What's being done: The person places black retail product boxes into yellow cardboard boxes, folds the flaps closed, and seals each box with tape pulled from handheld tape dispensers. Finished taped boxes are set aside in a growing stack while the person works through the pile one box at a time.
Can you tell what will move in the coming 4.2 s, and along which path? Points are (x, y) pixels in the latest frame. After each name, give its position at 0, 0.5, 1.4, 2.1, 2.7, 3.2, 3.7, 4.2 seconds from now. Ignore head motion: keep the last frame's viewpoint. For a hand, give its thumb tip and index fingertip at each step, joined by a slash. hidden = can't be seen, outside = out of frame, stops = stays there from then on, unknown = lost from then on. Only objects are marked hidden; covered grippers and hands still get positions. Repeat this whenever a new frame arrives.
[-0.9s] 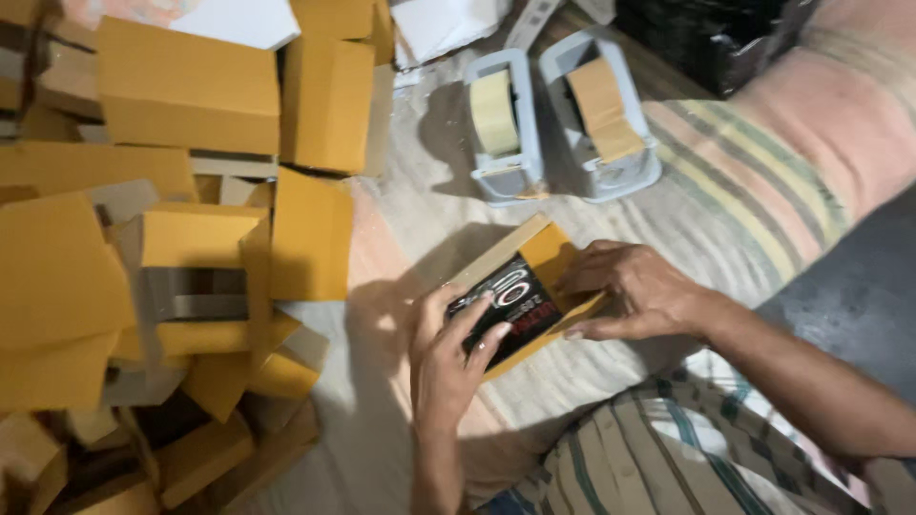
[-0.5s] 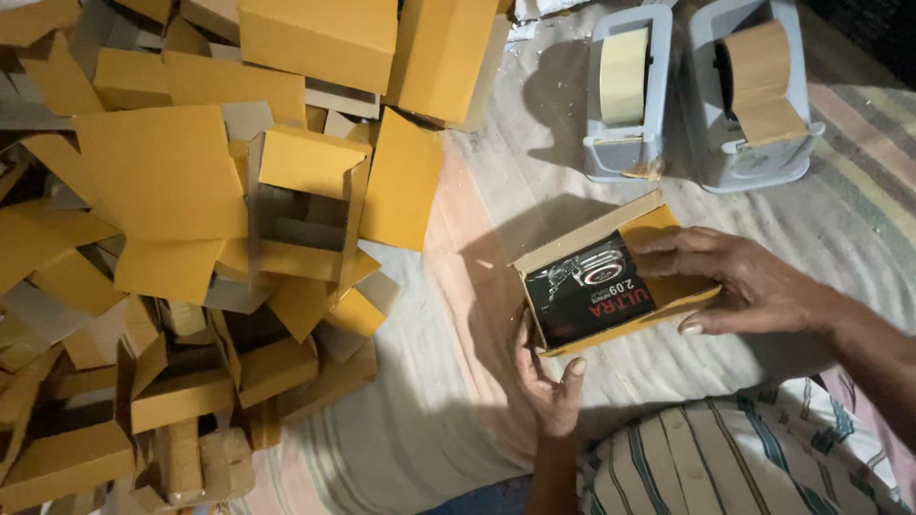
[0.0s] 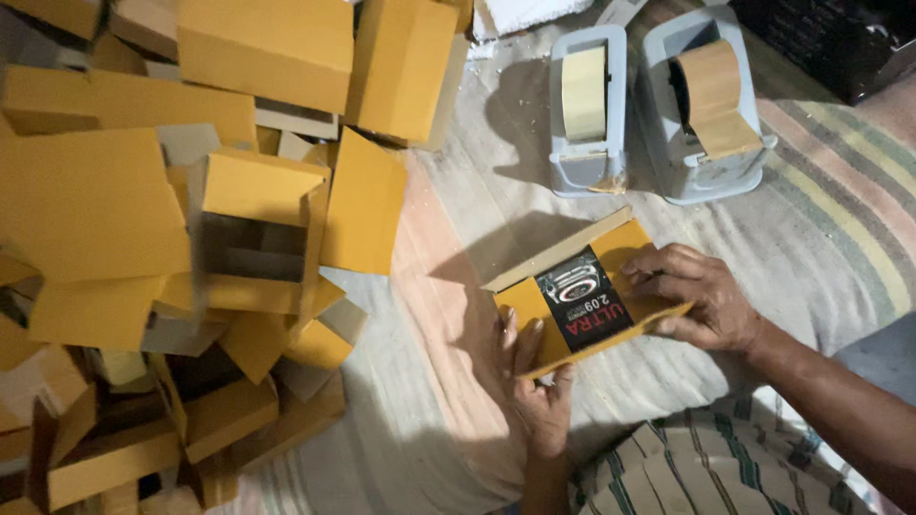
yellow cardboard box: (581, 298) (580, 298) (586, 302) (604, 289) (599, 302) (593, 307) (588, 317) (598, 308)
left hand: (574, 358)/(535, 321) (535, 335)/(475, 310) (515, 329)/(515, 296) (511, 366)/(488, 309) (575, 277)/(544, 248) (548, 274)/(532, 273) (553, 276)/(538, 274) (572, 299)/(547, 254)
right hand: (653, 325)/(642, 294) (650, 293)/(642, 237) (653, 288)/(631, 238) (508, 340)/(501, 286) (599, 265)/(597, 222) (605, 259)/(613, 237) (582, 279)/(587, 237) (597, 279)/(600, 226)

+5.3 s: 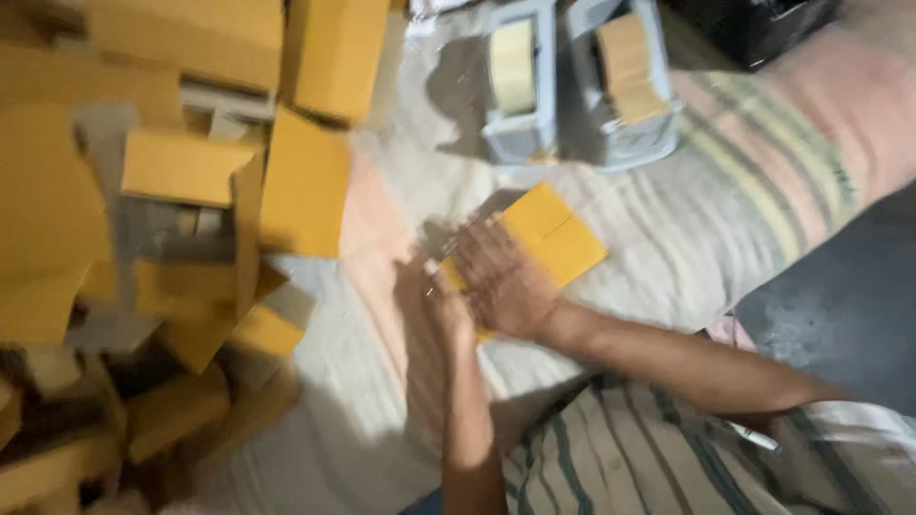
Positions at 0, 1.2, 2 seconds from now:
yellow cardboard box: (532, 255) (516, 264) (606, 254)
left hand: (425, 253)/(421, 249) (446, 260)/(441, 253) (608, 228)/(550, 188)
right hand: (465, 307)/(454, 240) (525, 264)/(533, 193) (635, 298)/(644, 268)

